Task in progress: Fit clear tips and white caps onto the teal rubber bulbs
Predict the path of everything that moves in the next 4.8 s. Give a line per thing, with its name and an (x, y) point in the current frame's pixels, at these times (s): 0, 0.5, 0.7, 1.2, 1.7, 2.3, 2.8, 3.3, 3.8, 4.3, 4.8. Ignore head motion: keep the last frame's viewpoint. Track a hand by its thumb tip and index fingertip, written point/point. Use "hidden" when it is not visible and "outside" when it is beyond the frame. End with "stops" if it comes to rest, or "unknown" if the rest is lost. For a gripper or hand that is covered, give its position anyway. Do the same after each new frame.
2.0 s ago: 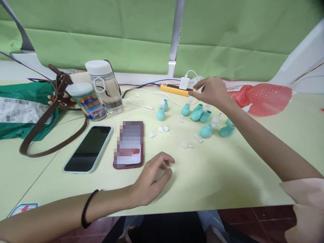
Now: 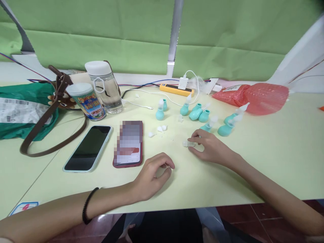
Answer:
clear plastic tip: (189, 143) (172, 158) (169, 159) (171, 161) (171, 157) (176, 158) (176, 162) (175, 166) (177, 158) (177, 160) (171, 153)
left hand: (169, 168)/(175, 170) (174, 162)/(176, 157) (173, 164)/(174, 156) (175, 167)/(175, 157) (175, 164)/(175, 156) (175, 165)/(176, 154) (175, 169)/(179, 158) (179, 172)/(180, 162) (182, 160)/(179, 156) (180, 160)/(182, 156) (175, 155)/(171, 149)
right hand: (192, 146)/(188, 143) (180, 163)/(173, 159) (181, 165)/(174, 159) (180, 158)/(174, 153) (179, 161)/(174, 152) (181, 160)/(177, 155) (181, 165)/(176, 160) (181, 168)/(176, 161) (181, 158)/(175, 152) (182, 140)/(177, 139) (192, 135)/(181, 131)

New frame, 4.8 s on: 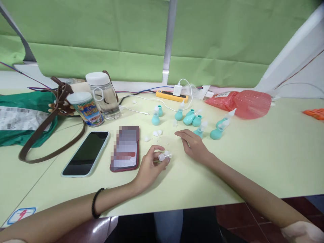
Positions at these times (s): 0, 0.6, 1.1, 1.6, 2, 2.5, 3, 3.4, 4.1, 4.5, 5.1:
teal rubber bulb: (189, 118) (189, 118) (189, 118) (189, 118) (189, 118) (189, 118) (189, 118) (218, 108) (182, 158) (183, 159) (177, 161)
teal rubber bulb: (197, 121) (197, 121) (197, 121) (197, 121) (197, 121) (197, 121) (198, 120) (210, 126) stops
left hand: (169, 158)/(165, 152) (172, 163)/(171, 157) (170, 165)/(163, 164) (170, 160)/(168, 152) (169, 157)/(168, 148) (170, 161)/(169, 151) (168, 158)/(165, 151) (165, 154)/(163, 147) (168, 158)/(169, 154) (170, 162)/(172, 155) (173, 164)/(171, 155)
right hand: (185, 138)/(174, 135) (180, 141)/(173, 137) (171, 141)/(166, 132) (186, 137)/(177, 131) (180, 140)/(173, 133) (210, 106)/(209, 105) (199, 117)/(206, 119) (215, 114)/(226, 112) (174, 162)/(173, 154) (176, 163)/(175, 159) (174, 175)/(174, 155)

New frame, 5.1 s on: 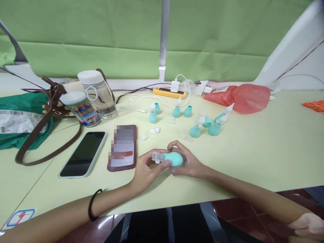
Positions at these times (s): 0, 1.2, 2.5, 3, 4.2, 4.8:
teal rubber bulb: (174, 159) (154, 165) (155, 165) (155, 164) (155, 162) (164, 119)
clear plastic tip: (158, 157) (160, 153) (165, 157) (164, 157) (163, 155) (169, 109)
white cone cap: (157, 130) (169, 147) (170, 154) (170, 154) (168, 152) (174, 103)
left hand: (169, 162)/(168, 154) (163, 155)/(163, 162) (168, 162)/(163, 171) (168, 161)/(165, 169) (167, 158)/(167, 164) (159, 151)/(160, 143)
right hand: (171, 173)/(171, 153) (175, 151)/(170, 149) (175, 156)/(175, 158) (176, 156)/(172, 156) (172, 155)/(168, 154) (175, 102)/(173, 106)

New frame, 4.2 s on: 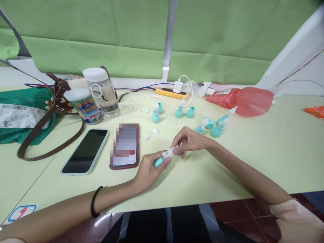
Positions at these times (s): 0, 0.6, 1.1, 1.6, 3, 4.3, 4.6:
teal rubber bulb: (158, 162) (168, 119) (165, 121) stops
clear plastic tip: (166, 155) (174, 109) (166, 114) stops
clear plastic tip: (175, 121) hidden hidden (176, 123) (161, 151) stops
white cone cap: (171, 152) (179, 103) (167, 110) stops
left hand: (170, 158)/(170, 164) (163, 151)/(163, 142) (163, 157)/(168, 155) (166, 156)/(167, 154) (164, 151)/(161, 144) stops
right hand: (175, 156)/(171, 154) (180, 103)/(178, 107) (175, 110)/(173, 104) (179, 128)/(173, 126) (169, 143)/(166, 143) (166, 154)/(163, 154) (164, 149)/(163, 150)

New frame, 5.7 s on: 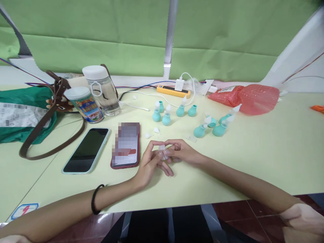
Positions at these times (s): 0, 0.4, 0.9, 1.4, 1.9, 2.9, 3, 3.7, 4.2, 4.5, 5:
teal rubber bulb: (161, 107) (161, 107) (161, 107) (161, 107) (161, 107) (167, 80) (171, 72) (183, 150) (184, 154) (184, 156) (182, 155)
left hand: (164, 150)/(166, 147) (165, 151)/(166, 148) (164, 151)/(167, 146) (164, 151)/(163, 147) (169, 154)/(168, 151) (172, 158)/(172, 152) (171, 157)/(171, 151) (167, 150)/(167, 150) (171, 155)/(169, 151) (174, 158)/(172, 153) (172, 159)/(171, 152)
right hand: (164, 152)/(160, 150) (167, 156)/(159, 153) (168, 152)/(163, 154) (167, 148)/(164, 149) (174, 89)/(167, 88) (165, 81)/(170, 77) (168, 73)/(173, 67) (177, 153)/(175, 146) (177, 160)/(176, 152) (173, 163)/(173, 148) (171, 166)/(171, 150)

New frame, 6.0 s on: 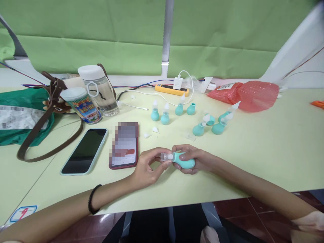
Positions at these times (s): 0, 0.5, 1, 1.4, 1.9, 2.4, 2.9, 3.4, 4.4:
teal rubber bulb: (185, 160) (182, 159) (159, 167) (158, 165) (157, 160) (157, 161) (156, 160) (162, 146) (173, 120)
clear plastic tip: (167, 157) (166, 156) (163, 151) (166, 153) (167, 154) (166, 155) (164, 152) (168, 137) (175, 114)
white cone cap: (155, 130) (155, 130) (155, 130) (158, 131) (172, 150) (171, 152) (169, 147) (172, 132) (177, 109)
left hand: (171, 163)/(172, 155) (173, 162)/(173, 154) (164, 152)/(169, 153) (169, 157)/(164, 153) (171, 158)/(171, 156) (170, 158)/(173, 160) (168, 154)/(171, 152) (167, 158)/(170, 157) (163, 151)/(164, 149)
right hand: (179, 157)/(176, 157) (177, 165)/(174, 157) (162, 134)/(161, 127) (158, 133)/(158, 131) (176, 151)/(168, 150) (173, 153)/(165, 151) (169, 149)/(164, 148) unknown

